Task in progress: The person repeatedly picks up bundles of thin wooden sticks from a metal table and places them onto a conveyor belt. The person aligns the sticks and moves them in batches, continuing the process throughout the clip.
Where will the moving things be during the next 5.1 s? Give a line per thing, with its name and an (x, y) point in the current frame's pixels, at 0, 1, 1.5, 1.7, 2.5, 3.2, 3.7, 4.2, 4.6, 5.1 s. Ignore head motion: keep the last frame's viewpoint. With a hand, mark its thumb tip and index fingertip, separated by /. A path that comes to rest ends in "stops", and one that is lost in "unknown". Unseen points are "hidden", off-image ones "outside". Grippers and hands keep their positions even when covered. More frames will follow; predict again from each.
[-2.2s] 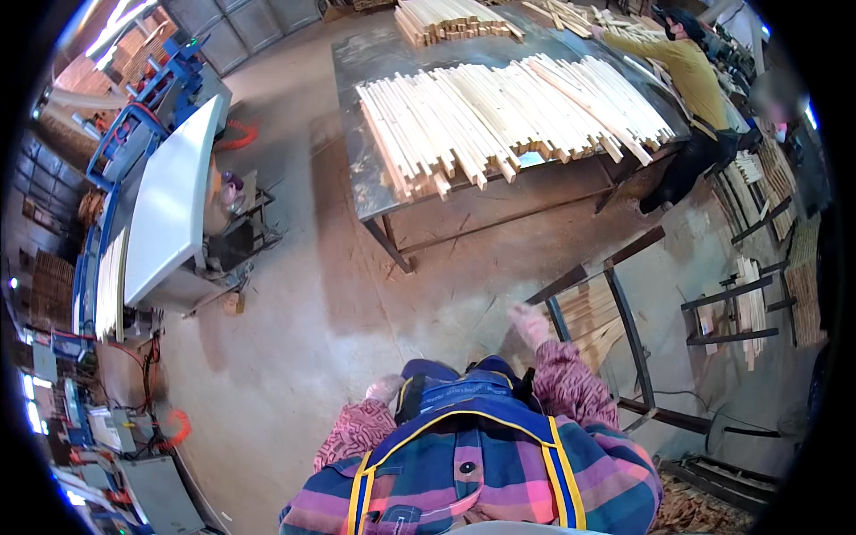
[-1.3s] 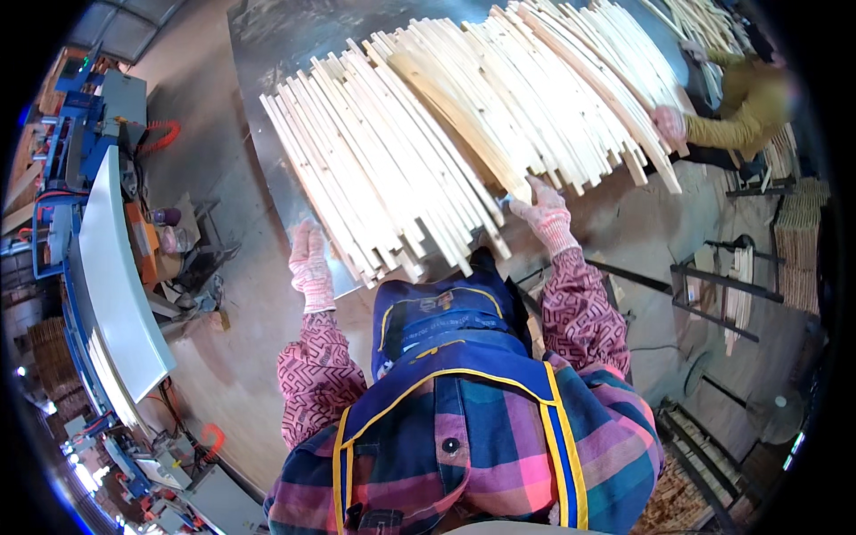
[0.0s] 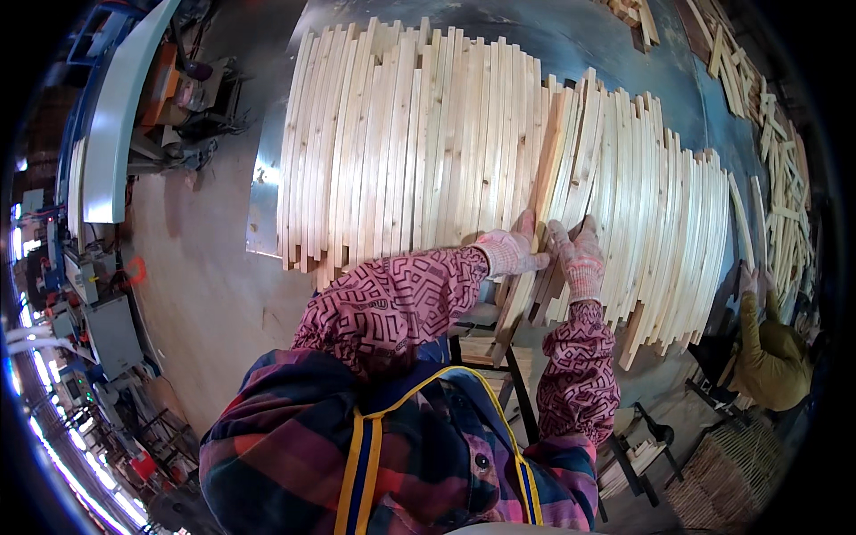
small bundle of wooden sticks: (551, 207) (580, 211) (166, 120) (143, 177) (117, 178) (103, 178) stops
left hand: (548, 265)/(523, 215) (303, 289)/(304, 256) (188, 289)/(185, 271) (176, 291)/(175, 279) (132, 241)/(135, 236) (114, 228)/(119, 221) (113, 243)/(119, 237) (107, 240)/(108, 237) (71, 219)/(66, 218) (73, 184)/(71, 179)
right hand: (549, 226)/(593, 219) (528, 237)/(609, 203) (194, 165)/(168, 102) (148, 186)/(117, 167) (105, 178)/(99, 182) (98, 166)/(102, 148) (91, 173)/(95, 153) (98, 174)/(99, 158) (101, 178)/(99, 161) (100, 212)/(102, 202)

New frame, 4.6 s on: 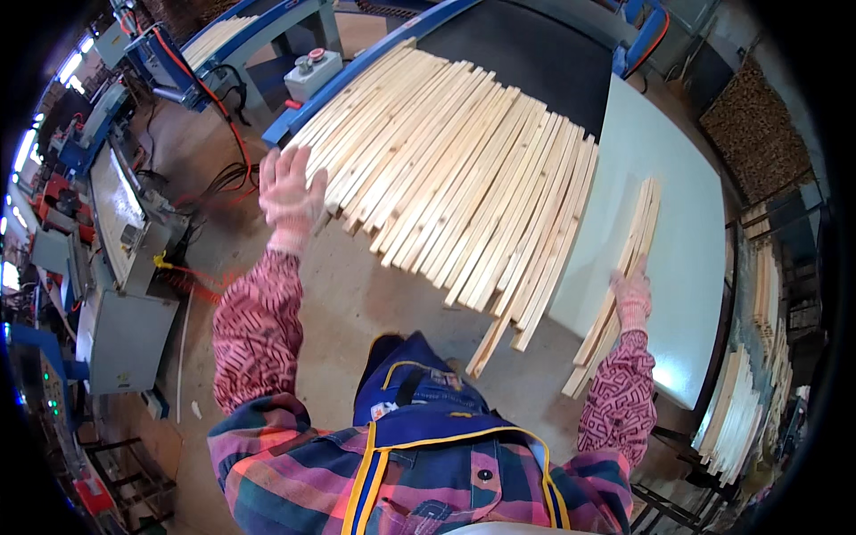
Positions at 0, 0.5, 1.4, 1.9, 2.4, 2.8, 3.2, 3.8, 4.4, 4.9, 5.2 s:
small bundle of wooden sticks: (622, 284) (621, 287) (606, 348) (568, 504) (598, 526) (625, 530) (643, 521) (645, 509) (669, 509) stops
left hand: (318, 172)/(306, 150) (301, 83)/(302, 69) (505, 337)/(538, 317) (583, 499)/(599, 490) (624, 508)/(629, 502) (673, 455)/(680, 445) (710, 415)/(705, 403) (707, 420)/(697, 415) (705, 415)/(699, 403) (707, 382)/(704, 372) (690, 386)/(693, 375)
right hand: (615, 275)/(646, 258) (590, 336)/(626, 336) (554, 435)/(572, 436) (535, 513)/(528, 519) (597, 520)/(584, 525) (625, 523)/(614, 529) (642, 518)/(633, 525) (642, 504)/(636, 505) (718, 448)/(715, 451) (712, 445)/(708, 448) (718, 428)/(721, 431)

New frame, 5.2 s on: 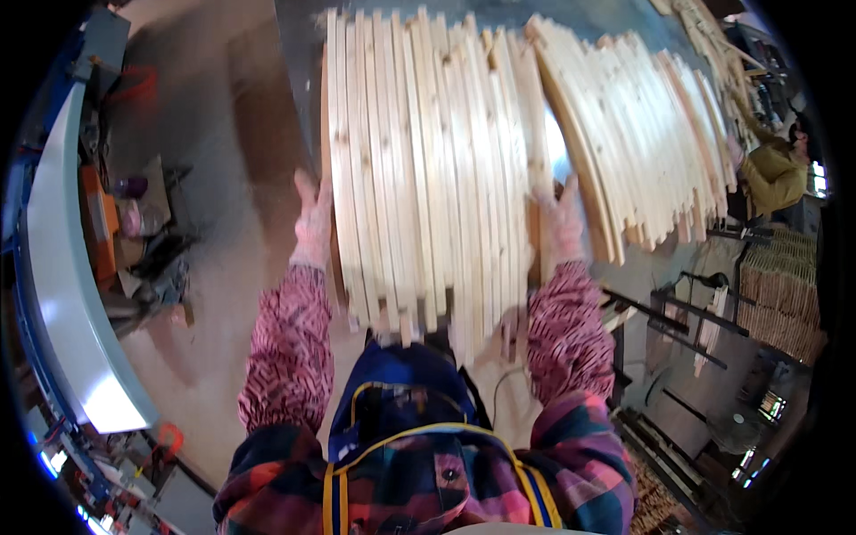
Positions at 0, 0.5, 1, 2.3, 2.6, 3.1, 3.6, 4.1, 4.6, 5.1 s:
large bundle of wooden sticks: (435, 181) (444, 291) (440, 299) (239, 212) (205, 212) (105, 268) (91, 287) (89, 293) (87, 301) (98, 277)
left hand: (333, 203)/(326, 177) (341, 313)/(334, 302) (360, 361)/(368, 348) (151, 330)/(144, 315) (126, 331)/(121, 306) (72, 336)/(70, 323) (67, 355)/(59, 344) (61, 357)/(58, 345) (69, 373)/(63, 353) (73, 327)/(61, 313)
right hand: (536, 188)/(571, 176) (536, 321)/(538, 295) (528, 345)/(528, 317) (316, 148)/(307, 149) (250, 187)/(258, 167) (89, 281)/(93, 259) (82, 314)/(83, 291) (69, 338)/(73, 312) (73, 360)/(60, 328) (97, 310)/(99, 280)

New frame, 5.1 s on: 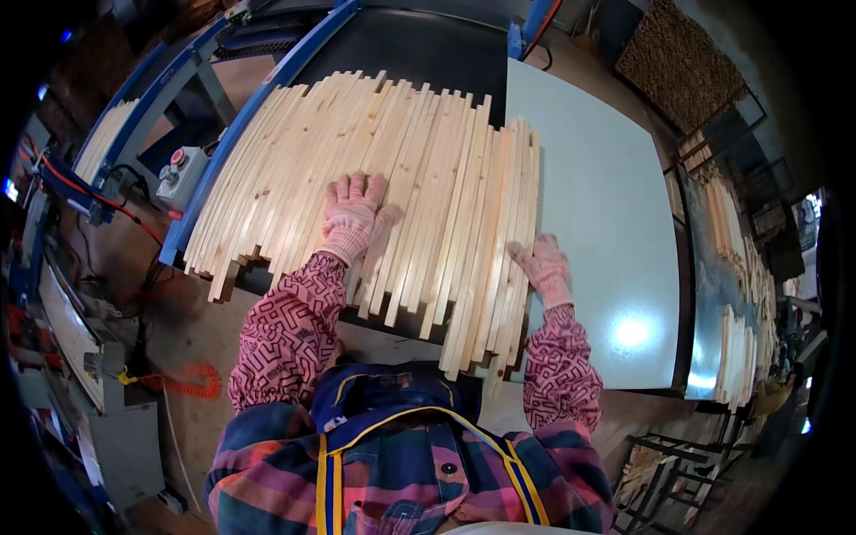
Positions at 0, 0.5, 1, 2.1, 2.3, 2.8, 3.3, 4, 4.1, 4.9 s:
large bundle of wooden sticks: (374, 201) (359, 194) (441, 210) stops
thin bundle of wooden sticks: (515, 247) (532, 243) (593, 259) (619, 288) stops
red marker: (175, 214) (175, 214) hidden (576, 260) (567, 256) (409, 241) (302, 234) (272, 231) (273, 231) hidden
left hand: (397, 211)/(373, 172) (386, 209)/(372, 178) (245, 218)/(240, 208) (332, 253)/(329, 227) (310, 261)/(304, 238) (317, 262)/(308, 240) (287, 254)/(273, 231) (262, 242)/(256, 231) (261, 240)/(255, 229) (264, 190)/(253, 183)
right hand: (507, 251)/(532, 233) (522, 258)/(564, 233) (592, 290)/(616, 272) (585, 249)/(600, 247) (571, 255)/(578, 258) (368, 170)/(379, 170) (287, 242)/(287, 231) (387, 289)/(398, 258) (391, 289)/(402, 259) (409, 311)/(416, 277)

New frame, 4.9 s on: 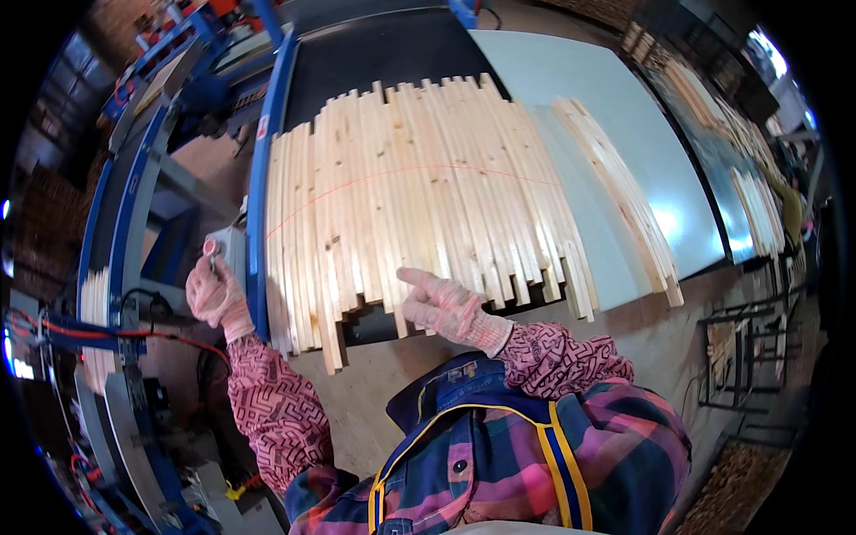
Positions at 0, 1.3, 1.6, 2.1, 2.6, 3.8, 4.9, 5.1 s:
small bundle of wooden sticks: hidden hidden hidden hidden (792, 223) (786, 193) (796, 185) (800, 182)
left hand: (219, 260)/(207, 259) (695, 377)/(700, 367) (707, 368)/(706, 365) (721, 327)/(717, 325) (745, 295)/(740, 291) (743, 230)/(737, 227) (746, 217)/(739, 214) (745, 216)/(737, 212)
right hand: (406, 314)/(399, 275) (658, 364)/(656, 363) (677, 351)/(677, 352) (684, 374)/(678, 379) (734, 325)/(731, 326) (767, 216)/(771, 211) (776, 197)/(775, 196) (791, 188)/(789, 182)

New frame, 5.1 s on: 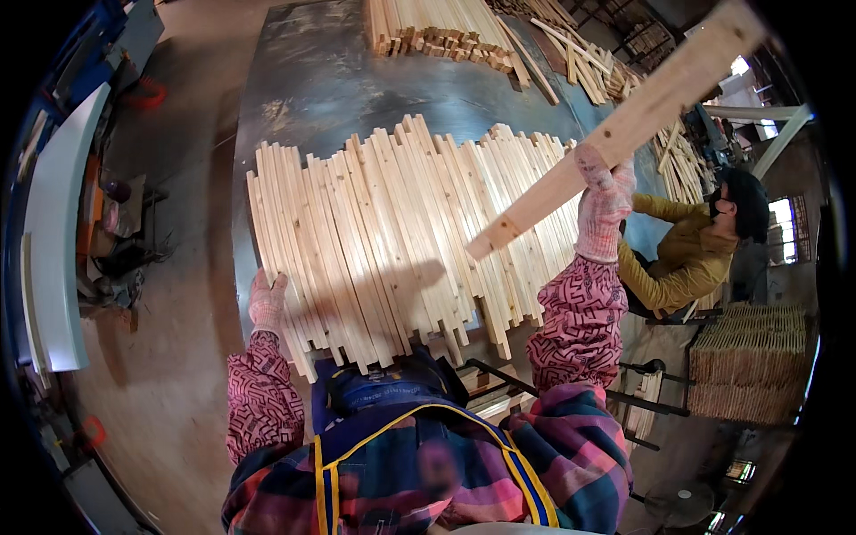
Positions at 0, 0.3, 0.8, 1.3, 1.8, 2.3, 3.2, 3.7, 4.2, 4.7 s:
small bundle of wooden sticks: (609, 140) (501, 142) (436, 198) (373, 211) (375, 200) (387, 205) (340, 304) (476, 359) (566, 479) (528, 430)
single wooden stick: hidden hidden hidden (510, 197) (526, 188) (622, 79) hidden hidden hidden hidden
left hand: (282, 277)/(258, 269) (323, 273)/(303, 248) (388, 279)/(356, 237) (376, 284)/(336, 267) (377, 277)/(334, 263) (384, 267)/(349, 249) (356, 305)/(352, 291) (340, 336)/(340, 322) (382, 331)/(375, 299) (372, 324)/(363, 297)
right hand: (581, 168)/(596, 141) (425, 210)/(457, 189) (418, 213)/(413, 200) (494, 133)/(493, 129) (511, 126)/(514, 128) (710, 66)/(712, 61) (363, 305)/(396, 277) (444, 321)/(461, 290) (506, 462)/(531, 474) (465, 424)/(491, 421)

